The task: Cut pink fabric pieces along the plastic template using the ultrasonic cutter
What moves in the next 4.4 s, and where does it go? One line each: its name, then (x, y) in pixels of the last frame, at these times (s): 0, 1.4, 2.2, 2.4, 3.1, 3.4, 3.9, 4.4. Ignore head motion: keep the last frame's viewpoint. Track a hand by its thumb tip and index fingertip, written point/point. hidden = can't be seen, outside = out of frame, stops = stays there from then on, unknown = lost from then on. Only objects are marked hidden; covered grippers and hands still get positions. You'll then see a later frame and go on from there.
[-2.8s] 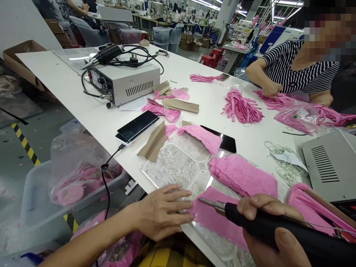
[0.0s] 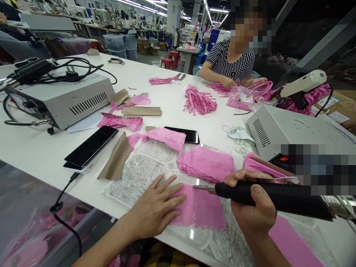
black handheld ultrasonic cutter: (275, 198) (319, 203) outside outside outside outside (354, 220) outside
left hand: (176, 211)/(187, 198) (175, 209)/(187, 196) (222, 212)/(224, 201) (222, 211)/(225, 200) (225, 220)/(222, 197) (223, 219)/(224, 200) (220, 215)/(226, 200) (218, 215)/(226, 202)
right hand: (252, 184)/(250, 178) (287, 188)/(284, 182) (345, 251)/(325, 234) (346, 251)/(330, 237) unknown

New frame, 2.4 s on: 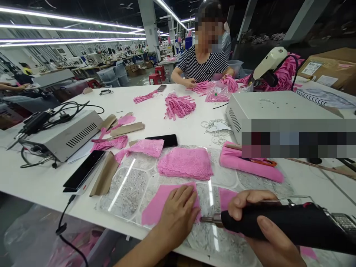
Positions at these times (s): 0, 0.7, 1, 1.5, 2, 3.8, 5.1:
black handheld ultrasonic cutter: (292, 225) (271, 208) (263, 201) (257, 185) (260, 184) (298, 225) (298, 225)
left hand: (196, 205)/(199, 193) (202, 213)/(197, 192) (200, 212)/(199, 194) (196, 209)/(200, 194) (195, 210)/(201, 196) (158, 194)/(164, 189) (164, 201)/(168, 188)

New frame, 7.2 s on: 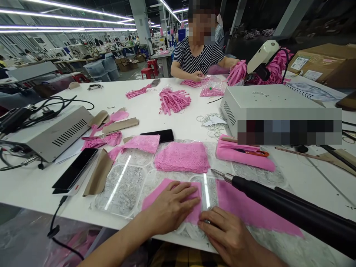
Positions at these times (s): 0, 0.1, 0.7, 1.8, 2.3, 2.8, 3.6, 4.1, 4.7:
black handheld ultrasonic cutter: (295, 214) (295, 214) (295, 214) (278, 204) (272, 204) (275, 205) (286, 201) (280, 190) (277, 187)
left hand: (192, 210)/(201, 202) (192, 210)/(202, 202) (196, 214)/(200, 200) (203, 223)/(201, 201) stops
right hand: (208, 226)/(196, 229) (209, 226)/(196, 230) (237, 206)/(232, 195) (260, 193)/(256, 189) (246, 196)/(243, 192) (245, 195)/(243, 192) (254, 191)/(250, 185) (242, 179)/(244, 172) (240, 174)/(240, 169)

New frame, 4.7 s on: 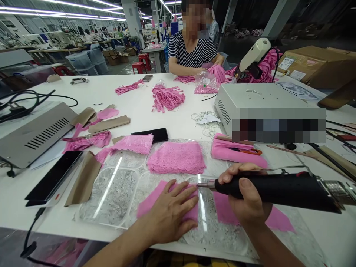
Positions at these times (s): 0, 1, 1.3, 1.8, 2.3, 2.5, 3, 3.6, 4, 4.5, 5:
black handheld ultrasonic cutter: (278, 190) (283, 191) (281, 190) (250, 193) (280, 207) (297, 225) (290, 219) outside outside outside outside
left hand: (198, 226)/(199, 199) (194, 225)/(197, 199) (195, 226)/(198, 198) (197, 231)/(195, 198) (156, 214)/(164, 196) (166, 221)/(175, 202) (176, 213)/(184, 194) (196, 217)/(203, 203) (227, 217)/(227, 198) (213, 182)/(215, 182) (211, 181)/(215, 180)
right hand: (239, 177)/(239, 172) (248, 181)/(246, 176) (244, 182)/(242, 177) (244, 182)/(248, 179) (289, 190)/(288, 190) (280, 207)/(271, 199) (253, 205)/(248, 198) (316, 182)/(308, 177) (317, 167)/(310, 161) (340, 178)/(321, 171) (353, 180)/(331, 171)

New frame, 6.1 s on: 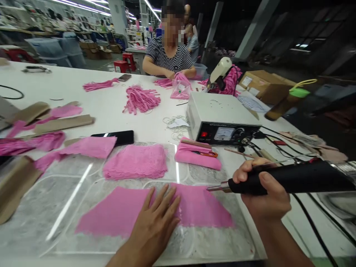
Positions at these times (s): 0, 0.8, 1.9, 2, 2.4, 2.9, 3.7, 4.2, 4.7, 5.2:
black handheld ultrasonic cutter: (289, 179) (297, 190) (220, 166) (220, 166) (219, 166) (222, 172) (220, 174) (219, 179) (229, 174) (247, 173)
left hand: (175, 213)/(182, 198) (174, 213)/(180, 198) (179, 222)/(179, 201) (179, 222)/(179, 201) (180, 224)/(179, 202) (175, 248)/(177, 225) (174, 253)/(177, 228) (175, 254)/(177, 230) (176, 252)/(178, 227) (181, 219)/(180, 199)
right hand: (262, 172)/(257, 166) (267, 180)/(264, 175) (200, 164)/(199, 160) (200, 163)/(199, 159) (197, 163)/(199, 162) (201, 170)/(202, 166) (200, 173)/(200, 169) (197, 182)/(197, 178) (209, 173)/(208, 169) (220, 169)/(221, 166)

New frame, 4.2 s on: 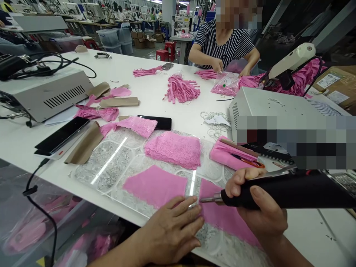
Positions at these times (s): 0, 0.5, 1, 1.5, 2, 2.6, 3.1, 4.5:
black handheld ultrasonic cutter: (289, 191) (308, 190) (333, 198) (322, 193) outside outside outside outside
left hand: (201, 241)/(205, 221) (204, 240)/(207, 219) (210, 213)/(210, 194) (209, 212)/(211, 194) (206, 209)/(210, 195) (206, 212)/(213, 198) (216, 222)/(226, 209) outside/(260, 250)
right hand: (252, 185)/(249, 180) (273, 180)/(268, 175) (283, 180)/(282, 176) (276, 178)/(277, 176) (309, 188)/(308, 185) (330, 194)/(330, 193) (341, 200)/(335, 199) outside

